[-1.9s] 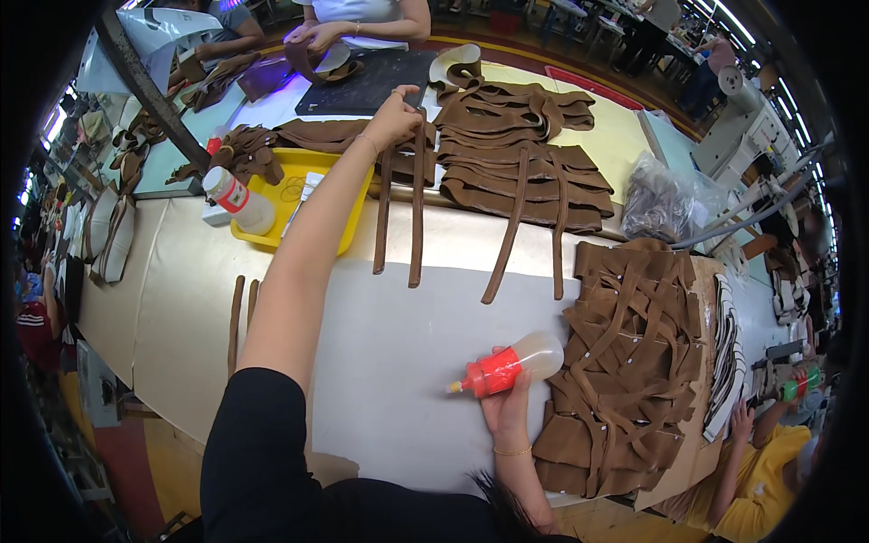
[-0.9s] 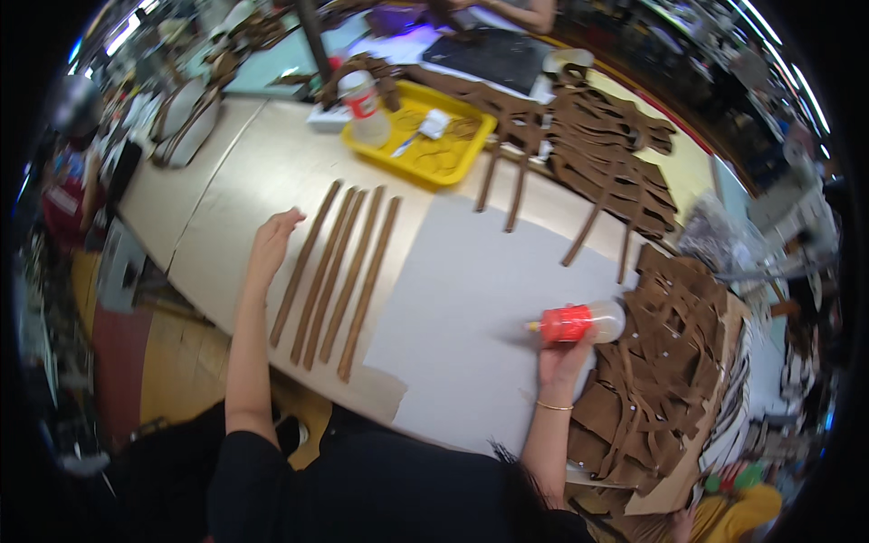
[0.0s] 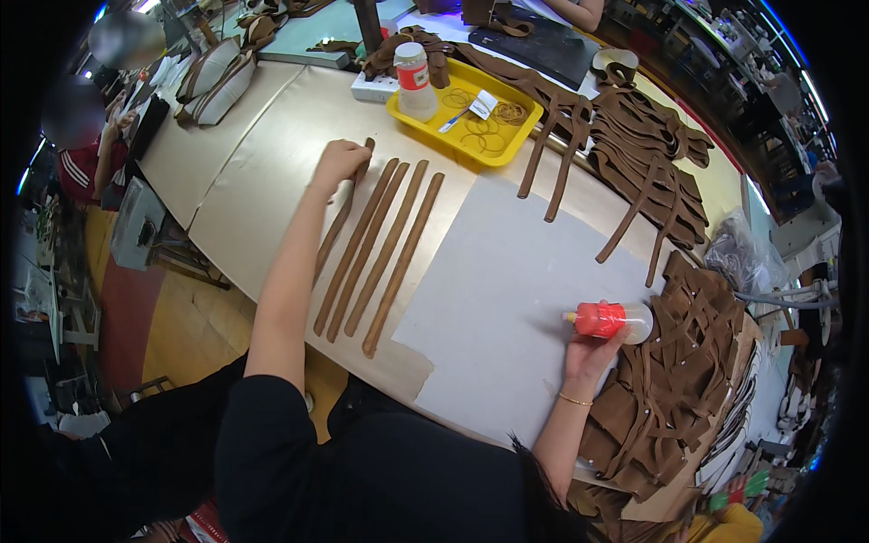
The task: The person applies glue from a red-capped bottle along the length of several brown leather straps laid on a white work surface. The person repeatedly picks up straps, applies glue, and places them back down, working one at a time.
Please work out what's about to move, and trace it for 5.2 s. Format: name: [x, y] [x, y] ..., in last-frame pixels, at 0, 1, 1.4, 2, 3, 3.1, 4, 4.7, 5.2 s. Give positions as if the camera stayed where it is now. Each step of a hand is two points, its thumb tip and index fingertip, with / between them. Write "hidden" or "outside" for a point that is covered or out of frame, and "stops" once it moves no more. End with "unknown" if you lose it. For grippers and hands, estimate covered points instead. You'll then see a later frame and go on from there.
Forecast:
brown leather strap: [341, 214] [334, 231] [333, 221] [311, 209] [529, 481] [527, 486] [503, 271] [504, 264] [508, 340]
brown leather strap: [342, 217] [337, 232] [335, 223] [315, 210] [536, 490] [534, 495] [504, 274] [506, 267] [510, 341]
left hand: [368, 156]/[366, 160] [315, 299]/[305, 290] [300, 286]/[301, 284] [259, 223]/[261, 223] [492, 475]/[544, 480] [487, 477]/[540, 480] [509, 217]/[521, 188] [491, 356]/[520, 327] [501, 355]/[515, 338]

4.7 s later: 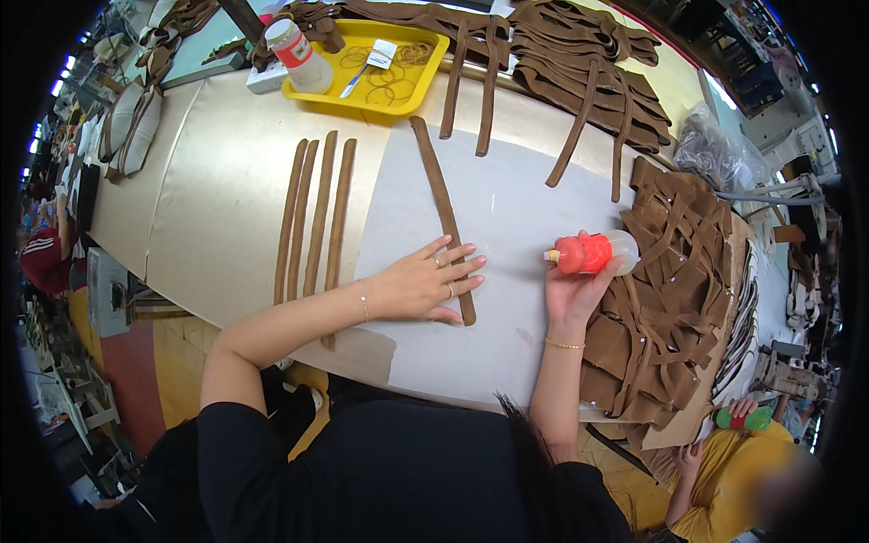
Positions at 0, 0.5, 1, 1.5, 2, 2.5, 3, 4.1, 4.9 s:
red-capped glue bottle: [595, 254] [596, 251] [593, 249] [594, 250] [593, 248] [591, 247] [524, 170] [429, 123] [444, 119]
brown leather strap: [445, 214] [469, 295] [466, 293] [441, 282] [440, 281] [439, 288] [440, 280] [437, 265] [437, 265]
brown leather strap: [447, 217] [470, 296] [469, 282] stops
left hand: [456, 315]/[479, 278] [465, 313]/[475, 291] [444, 198]/[440, 189] [425, 219]/[427, 206] [465, 367]/[474, 357] [458, 363]/[474, 340] [437, 275]/[426, 216] [415, 234]/[414, 202] [417, 234]/[414, 201]
right hand: [623, 261]/[591, 236] [625, 258]/[594, 234] [620, 256]/[591, 231] [621, 256]/[592, 230] [623, 252]/[593, 228] [620, 252]/[592, 228] [515, 177]/[521, 153] [394, 149]/[415, 129] [405, 143]/[424, 126]

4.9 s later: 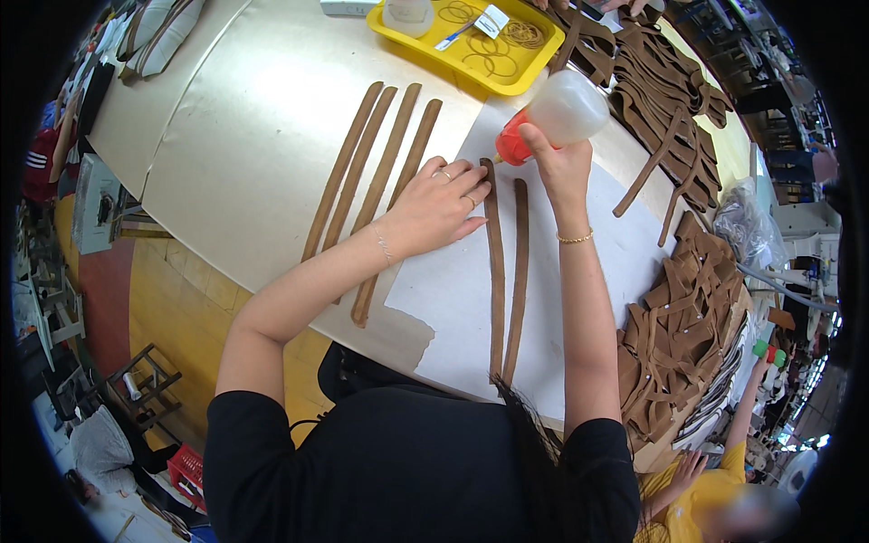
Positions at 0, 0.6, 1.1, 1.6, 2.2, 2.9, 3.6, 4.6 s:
red-capped glue bottle: [553, 119] [540, 124] [579, 131] [561, 114] [663, 157] [533, 110] [533, 112] [551, 110]
brown leather strap: [497, 265] [497, 265] [497, 265] [497, 265] [497, 265] [497, 265] [497, 261] [495, 238]
left hand: [477, 221]/[484, 187] [474, 221]/[481, 188] [475, 217]/[481, 184] [472, 216]/[480, 183] [472, 215]/[481, 183] [472, 216]/[484, 182] [471, 216]/[483, 182] [468, 191]/[478, 163]
right hand: [507, 130]/[524, 116] [513, 129]/[524, 120] [552, 132]/[553, 119] [562, 107]/[552, 103] [685, 159]/[657, 140] [498, 120]/[517, 109] [499, 117]/[519, 109] [518, 110]/[530, 107]

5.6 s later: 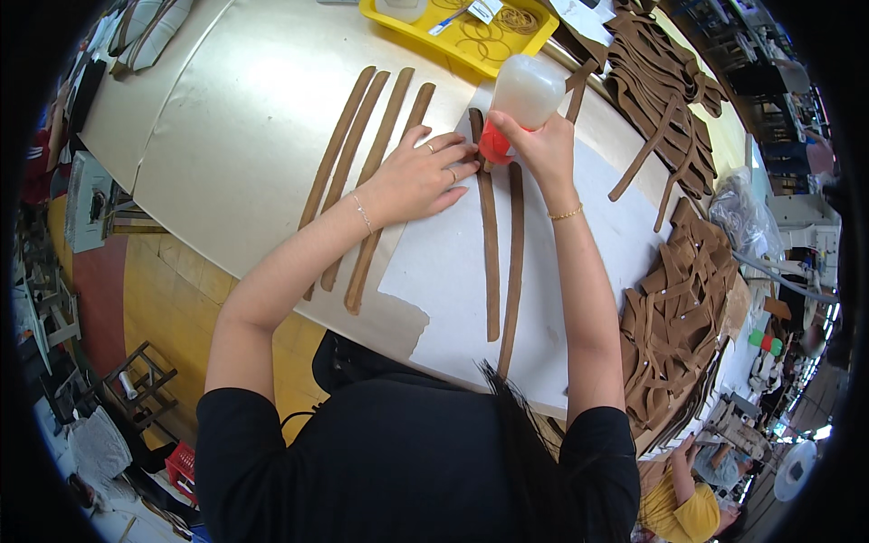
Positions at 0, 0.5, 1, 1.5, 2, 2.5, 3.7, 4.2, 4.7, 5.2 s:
red-capped glue bottle: [520, 106] [523, 137] [526, 173] [528, 213] [551, 215] [536, 243] [542, 294] [561, 324] [616, 188] [556, 116]
left hand: [459, 191]/[471, 166] [474, 204]/[473, 163] [471, 209]/[474, 161] [475, 211]/[472, 159] [460, 313]/[478, 285] [460, 315]/[478, 288] [459, 341]/[474, 317] [456, 337]/[475, 317] [499, 247]/[518, 216] [500, 222]/[510, 194]
right hand: [485, 115]/[507, 106] [489, 147]/[510, 136] [491, 187]/[511, 170] [495, 225]/[512, 209] [526, 220]/[528, 211] [505, 254]/[516, 237] [512, 310]/[524, 285] [569, 339]/[563, 295] [610, 188]/[601, 171] [518, 126]/[539, 114]

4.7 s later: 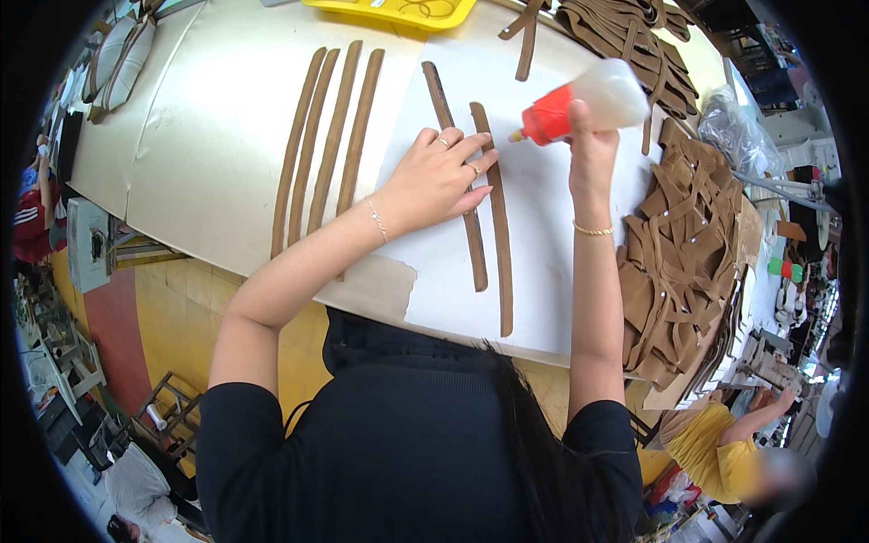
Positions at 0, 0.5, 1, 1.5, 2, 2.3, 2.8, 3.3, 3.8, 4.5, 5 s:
red-capped glue bottle: [582, 105] [505, 50] [515, 57] [517, 62] [527, 103] [536, 134] [566, 154] [545, 173] [547, 219] [564, 253] [550, 279]
left hand: [478, 191]/[491, 156] [476, 167]/[480, 138] [477, 168]/[480, 138] [482, 176]/[478, 140] [477, 181]/[472, 141] [476, 181]/[474, 134] [477, 253]/[491, 226] [476, 264]/[488, 238] [474, 263]/[488, 238] [469, 324]/[488, 308] [468, 318]/[490, 302]
right hand: [574, 102]/[566, 94] [468, 65]/[490, 55] [475, 71]/[501, 60] [483, 70]/[501, 66] [492, 112]/[511, 105] [502, 145]/[519, 136] [549, 156]/[546, 150] [513, 186]/[523, 175] [514, 238]/[525, 219] [542, 264]/[545, 245] [518, 298]/[532, 272]

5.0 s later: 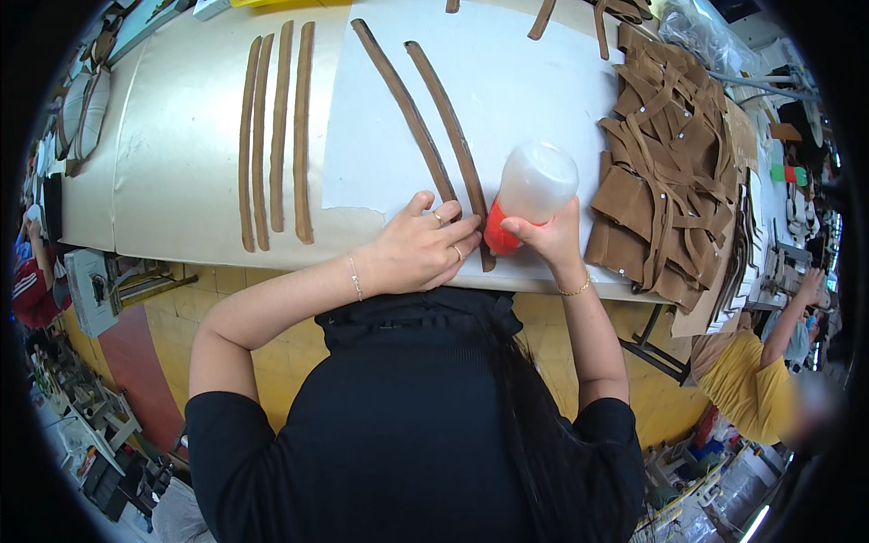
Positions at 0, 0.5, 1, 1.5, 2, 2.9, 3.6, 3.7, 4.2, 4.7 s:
red-capped glue bottle: [530, 194] [549, 249] [624, 195] [599, 126] [590, 114] [591, 111] [577, 104] [575, 105] stops
brown leather strap: [418, 128] [418, 128] [418, 128] [418, 128] [418, 128] [418, 128] [418, 128] [418, 128] [412, 118] [400, 81]
left hand: [455, 260]/[473, 237] [452, 268]/[477, 247] [441, 215]/[458, 195] [349, 50]/[343, 29] [376, 45]/[366, 24] [380, 45]/[364, 17] [365, 45]/[349, 19] [369, 50]/[355, 23] [368, 53]/[356, 34] [365, 17]/outside
right hand: [496, 220]/[510, 193] [514, 274]/[539, 223] [659, 212]/[619, 171] [635, 129]/[591, 108] [618, 115]/[578, 97] [622, 109]/[580, 94] [611, 108]/[562, 89] stops

